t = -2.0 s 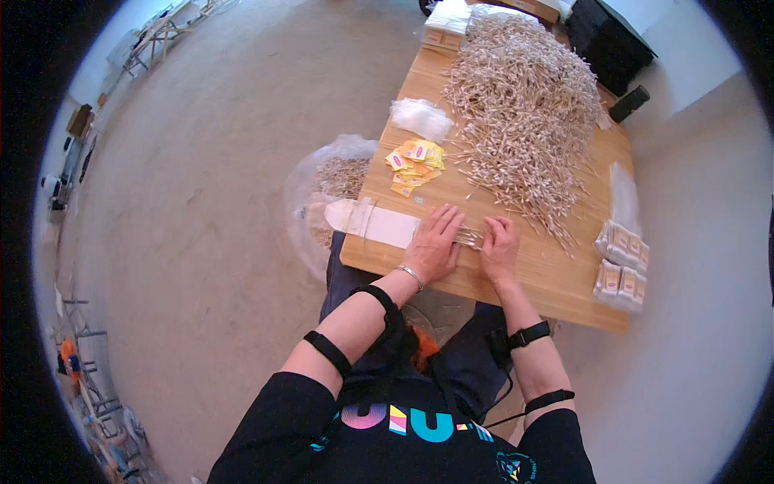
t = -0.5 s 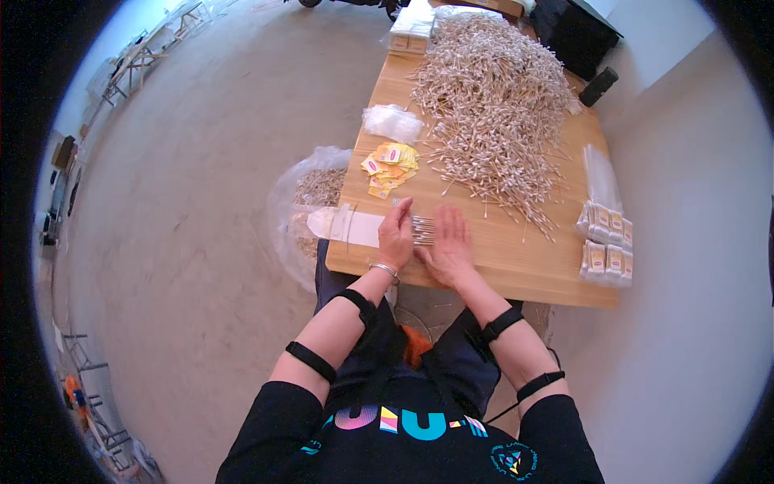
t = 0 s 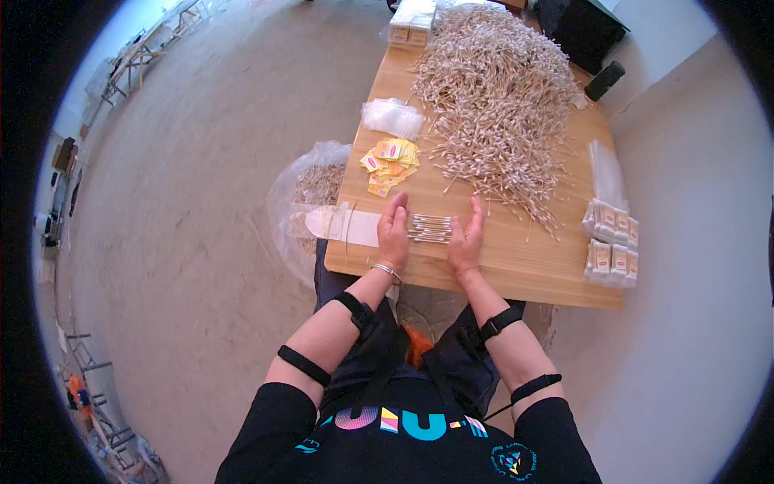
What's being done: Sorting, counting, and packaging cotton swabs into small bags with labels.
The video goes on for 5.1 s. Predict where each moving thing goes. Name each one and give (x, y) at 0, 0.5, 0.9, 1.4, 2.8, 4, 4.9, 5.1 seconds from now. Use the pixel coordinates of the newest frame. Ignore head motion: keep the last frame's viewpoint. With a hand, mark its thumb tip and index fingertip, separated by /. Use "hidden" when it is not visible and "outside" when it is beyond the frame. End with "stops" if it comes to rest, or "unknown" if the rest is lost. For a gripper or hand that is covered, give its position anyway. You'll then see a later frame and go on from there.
left hand: (399, 205)/(402, 193) (398, 207)/(402, 194) (407, 207)/(407, 195) (409, 202)/(411, 203) (399, 221)/(404, 207) (395, 211)/(400, 199) stops
right hand: (451, 219)/(470, 197) (437, 218)/(438, 211) (437, 217)/(439, 214) (437, 214)/(437, 214) (442, 240)/(452, 208) (439, 220)/(431, 209) (415, 254)/(439, 218) (412, 256)/(437, 218)

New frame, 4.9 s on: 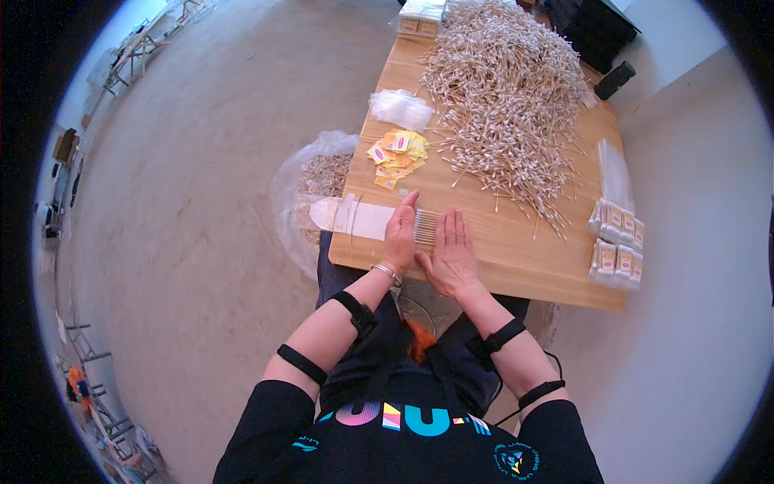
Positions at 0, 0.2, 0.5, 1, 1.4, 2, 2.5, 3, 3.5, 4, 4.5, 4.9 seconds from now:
left hand: (408, 204)/(415, 192) (408, 205)/(415, 193) (400, 203)/(409, 192) (404, 204)/(412, 194) (401, 203)/(412, 193) (422, 270)/(422, 237) (428, 271)/(423, 234) (431, 268)/(423, 231) (433, 261)/(423, 224) (431, 251)/(423, 220) (421, 247)/(421, 217) (422, 243)/(421, 214)

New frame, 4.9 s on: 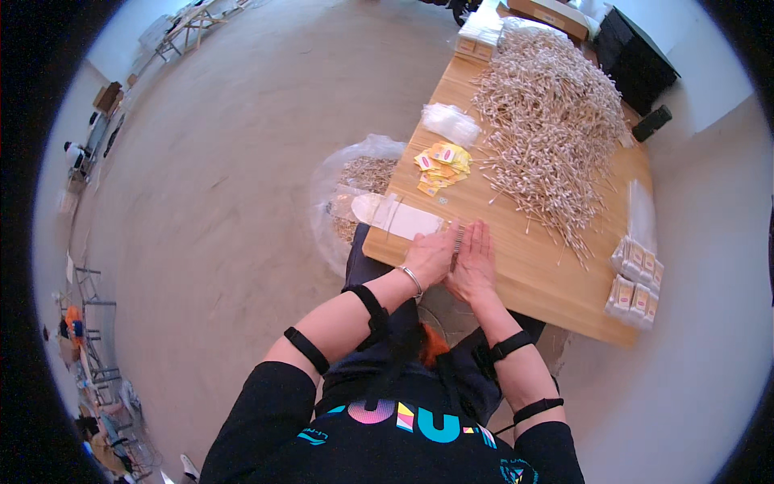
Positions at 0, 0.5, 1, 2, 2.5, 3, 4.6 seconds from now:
row of aligned cotton swabs: (457, 241) (448, 238) (429, 232) (439, 232) (438, 234) (436, 233) (410, 223)
left hand: (450, 252)/(453, 225) (444, 233)/(443, 211) (420, 208)/(428, 197) (426, 239)/(433, 218) (427, 235)/(432, 214) (412, 202)/(419, 191) (399, 194)/(413, 187)
right hand: (445, 259)/(472, 224) (436, 262)/(466, 229) (415, 248)/(449, 220) (442, 242)/(460, 215) (470, 224)/(472, 223) (453, 226)/(462, 210) (398, 238)/(429, 210)

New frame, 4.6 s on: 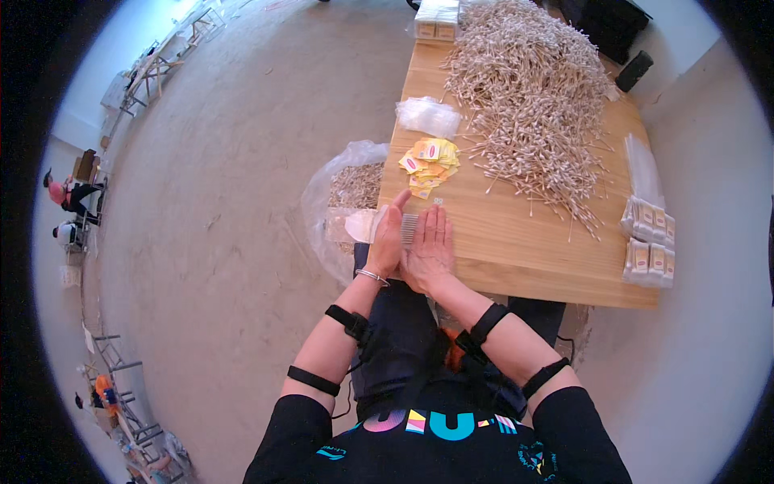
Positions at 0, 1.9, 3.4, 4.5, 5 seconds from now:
row of aligned cotton swabs: (410, 230) (352, 227) (366, 227) stops
yellow paper label: hidden hidden (373, 220) (360, 231) (366, 227)
left hand: (392, 204)/(405, 192) (356, 218)/(344, 205) (367, 211)/(363, 219) (367, 211)/(365, 220) (364, 215)/(351, 206)
right hand: (402, 247)/(427, 211) (356, 251)/(383, 207) (389, 218)/(402, 221) (384, 229)/(395, 233) (491, 188)/(504, 168)

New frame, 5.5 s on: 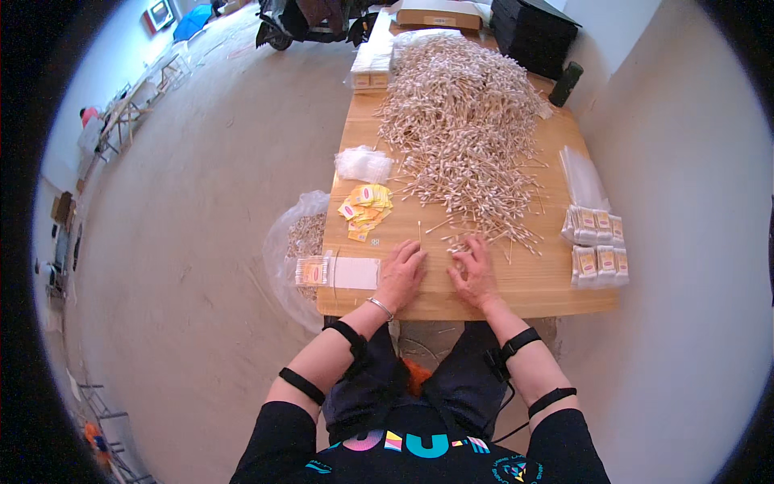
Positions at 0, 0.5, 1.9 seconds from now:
left hand: (421, 272)/(424, 249) (417, 206)/(415, 186) (416, 278)/(419, 269)
right hand: (448, 273)/(452, 253) (452, 265)/(469, 245) (434, 240)/(440, 232)

